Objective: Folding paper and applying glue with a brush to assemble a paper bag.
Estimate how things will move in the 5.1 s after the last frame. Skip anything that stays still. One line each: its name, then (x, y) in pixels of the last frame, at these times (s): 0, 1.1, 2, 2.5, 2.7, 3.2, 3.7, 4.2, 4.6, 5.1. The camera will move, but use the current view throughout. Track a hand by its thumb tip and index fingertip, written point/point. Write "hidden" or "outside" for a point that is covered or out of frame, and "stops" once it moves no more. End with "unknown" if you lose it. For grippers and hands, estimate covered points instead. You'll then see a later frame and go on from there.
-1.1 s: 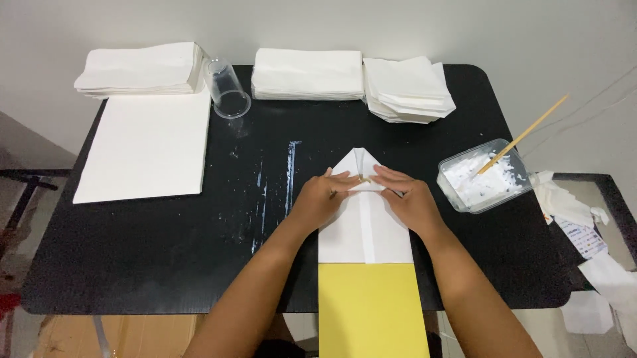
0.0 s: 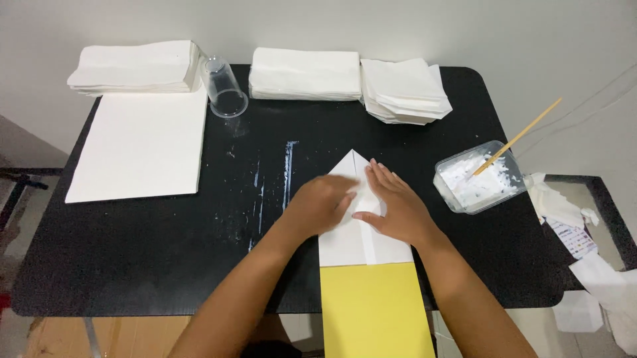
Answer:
left hand: (356, 200)/(357, 189) (369, 210)/(371, 163) (361, 239)/(347, 233) (350, 216)/(355, 205) (354, 217)/(357, 204) (359, 217)/(363, 210) (354, 215)/(358, 208) (352, 214)/(353, 202) (353, 217)/(357, 192) (351, 227)/(364, 212)
right hand: (355, 212)/(367, 169) (359, 209)/(368, 170) (373, 189)/(368, 167) (367, 208)/(362, 175) (364, 227)/(362, 184) (374, 222)/(362, 187) (366, 225)/(358, 205) (361, 213)/(357, 205) (361, 222)/(359, 195) (360, 234)/(351, 219)

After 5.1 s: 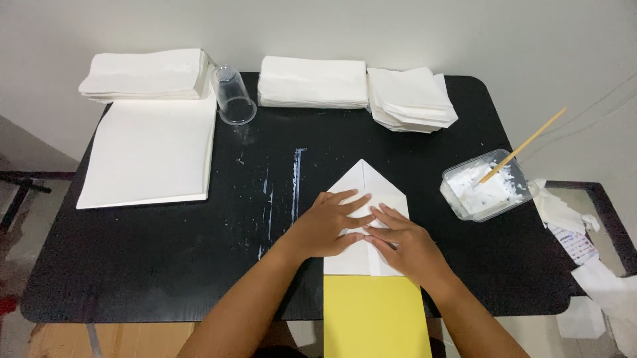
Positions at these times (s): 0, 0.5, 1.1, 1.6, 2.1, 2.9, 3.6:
white paper bag: (367, 224) (367, 226) (366, 233) (368, 233) (369, 227) (356, 234) (357, 251)
left hand: (362, 236)/(375, 220) (351, 227)/(365, 212) (359, 220)/(368, 212) (357, 210)/(360, 206) (355, 208)/(356, 206) (353, 204)/(332, 167) (348, 193)/(349, 188)
right hand: (371, 242)/(362, 227) (369, 240)/(365, 231) (376, 217)/(374, 221) (377, 198)/(373, 199) (372, 194)/(394, 184) (360, 209)/(374, 173) (350, 222)/(352, 180)

